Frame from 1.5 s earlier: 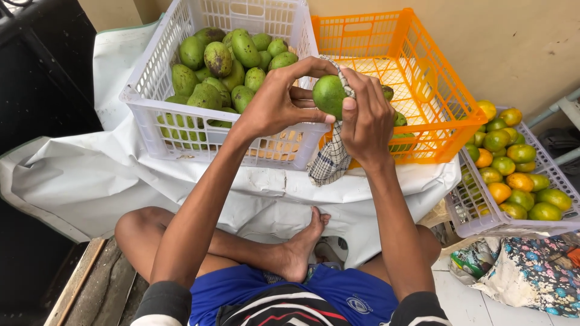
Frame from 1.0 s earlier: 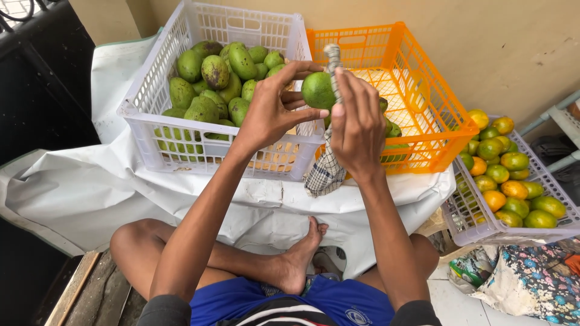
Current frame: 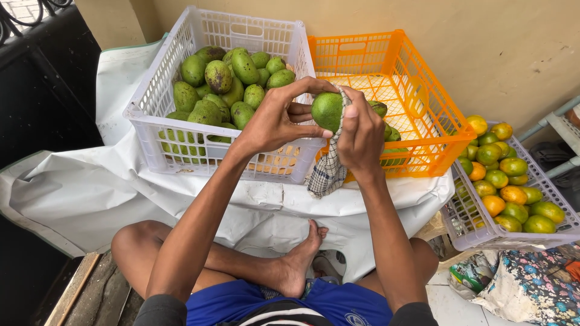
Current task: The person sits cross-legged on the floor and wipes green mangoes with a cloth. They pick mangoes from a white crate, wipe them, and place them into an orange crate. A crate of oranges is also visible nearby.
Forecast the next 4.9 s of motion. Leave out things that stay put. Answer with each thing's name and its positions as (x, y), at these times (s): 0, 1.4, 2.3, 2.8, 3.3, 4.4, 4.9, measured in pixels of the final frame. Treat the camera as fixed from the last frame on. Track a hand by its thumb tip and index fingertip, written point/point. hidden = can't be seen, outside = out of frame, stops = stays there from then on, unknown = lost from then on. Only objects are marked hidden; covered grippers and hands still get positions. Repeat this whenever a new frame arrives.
green mango: (328, 110) (327, 113) (331, 113) (331, 110) (332, 110) (323, 80) (318, 89)
checkered cloth: (329, 166) (329, 165) (331, 163) (331, 165) (331, 165) (339, 133) (331, 113)
left hand: (335, 135)/(339, 88) (330, 136)/(335, 90) (331, 137)/(342, 89) (327, 131)/(333, 85) (326, 130)/(328, 86) (324, 102)/(314, 67) (327, 112)/(318, 70)
right hand: (354, 108)/(339, 83) (358, 99)/(340, 104) (368, 108)/(350, 98) (379, 102)/(358, 122) (382, 99)/(364, 130) (371, 76)/(357, 81) (322, 124)/(332, 72)

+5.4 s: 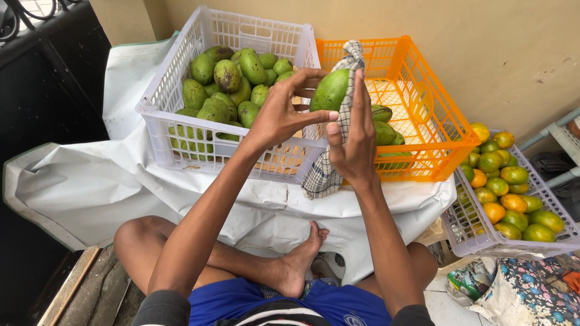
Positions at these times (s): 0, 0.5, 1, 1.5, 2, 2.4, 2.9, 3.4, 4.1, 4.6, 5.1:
green mango: (331, 92) (334, 118) (346, 122) (327, 89) (343, 112) (332, 96) (342, 104) (338, 110) (336, 115) (342, 117) (327, 123)
checkered cloth: (335, 140) (337, 151) (354, 144) (331, 130) (345, 156) (326, 148) (336, 153) (328, 153) (328, 166) (344, 167) (335, 160)
left hand: (337, 118)/(328, 76) (335, 140)/(341, 94) (342, 138)/(344, 94) (331, 115)/(325, 74) (340, 136)/(342, 96) (336, 124)/(331, 81) (340, 130)/(337, 85) (332, 134)/(337, 90) (335, 141)/(347, 92) (344, 144)/(349, 91) (326, 144)/(339, 106)
right hand: (333, 129)/(358, 76) (371, 118)/(346, 91) (388, 94)/(389, 81) (343, 121)/(351, 80) (383, 108)/(354, 103) (349, 117)/(355, 77) (369, 108)/(355, 89) (357, 109)/(352, 77) (358, 114)/(347, 92) (366, 102)/(343, 89) (349, 106)/(344, 119)

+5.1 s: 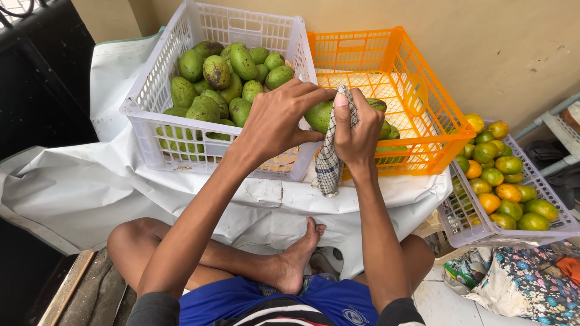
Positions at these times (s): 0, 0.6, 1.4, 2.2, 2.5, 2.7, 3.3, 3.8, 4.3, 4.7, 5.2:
green mango: (321, 116) (324, 111) (337, 87) (330, 72) (332, 47) (340, 50) (363, 87) (359, 98) (349, 88) stops
checkered cloth: (330, 154) (323, 159) (397, 142) (396, 145) (410, 123) (409, 89) (407, 87) (405, 96) (402, 89) (381, 85) (356, 89)
left hand: (320, 138)/(333, 99) (325, 134)/(330, 89) (331, 113)/(335, 67) (320, 89)/(323, 54) (321, 69)/(322, 34) (330, 70)/(328, 40) (354, 99)/(354, 73) (358, 108)/(350, 93) (331, 44)/(342, 32) (250, 58)/(261, 55) (251, 80)/(252, 71)
right hand: (343, 98)/(339, 112) (366, 95)/(349, 126) (418, 78)/(420, 108) (398, 93)/(412, 113) (406, 53)/(421, 74) (422, 11)/(431, 27) (407, 40)/(421, 53) (399, 53)/(408, 68) (392, 62)/(415, 57) (356, 54)/(380, 45) (336, 78)/(350, 72)

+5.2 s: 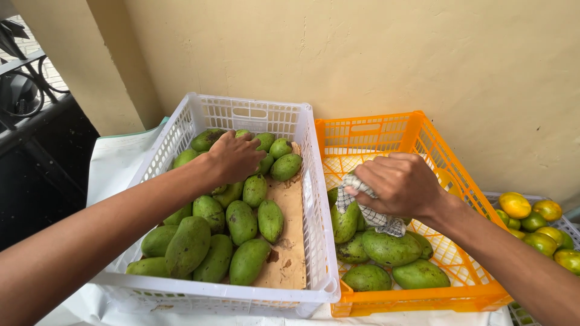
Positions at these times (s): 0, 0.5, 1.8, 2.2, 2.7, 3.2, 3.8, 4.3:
checkered cloth: (372, 206) (368, 207) (398, 183) (382, 165) (498, 278) (379, 281) (361, 293) (358, 309)
green mango: hidden hidden (272, 99) (273, 125) (303, 191) (338, 233) (352, 245) (348, 250)
left hand: (254, 167)/(255, 157) (253, 175)/(261, 148) (280, 117)/(267, 70) (284, 115)/(286, 113) (315, 198)/(314, 152) (356, 245)/(344, 202) (348, 252)/(349, 195) (360, 264)/(345, 197)
right hand: (345, 195)/(363, 182) (355, 185)/(361, 181) (373, 157)/(395, 139) (383, 150)/(388, 127) (534, 201)/(526, 190) (375, 225)/(392, 197) (380, 252)/(392, 226) (383, 290)/(389, 213)

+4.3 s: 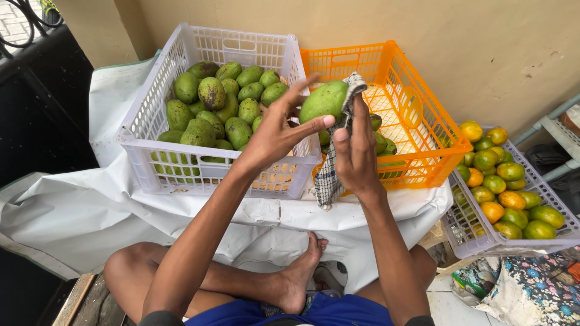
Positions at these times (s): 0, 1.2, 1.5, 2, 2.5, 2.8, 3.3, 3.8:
checkered cloth: (332, 158) (325, 154) (329, 150) (326, 145) (327, 167) (325, 175) (328, 166) (327, 169)
green mango: (324, 103) (312, 96) (320, 113) (309, 111) (324, 124) (323, 112) (325, 124) (327, 116)
left hand: (333, 120)/(322, 76) (320, 106)/(305, 71) (330, 120)/(323, 85) (328, 127)/(317, 87) (333, 143)/(324, 103) (330, 126)/(323, 94) (335, 132)/(330, 101) (329, 121)/(326, 96)
right hand: (349, 134)/(356, 88) (306, 151)/(337, 94) (318, 156)/(344, 94) (312, 161)/(334, 99) (342, 136)/(341, 100) (329, 141)/(341, 102) (326, 161)/(349, 99) (330, 142)/(350, 89)

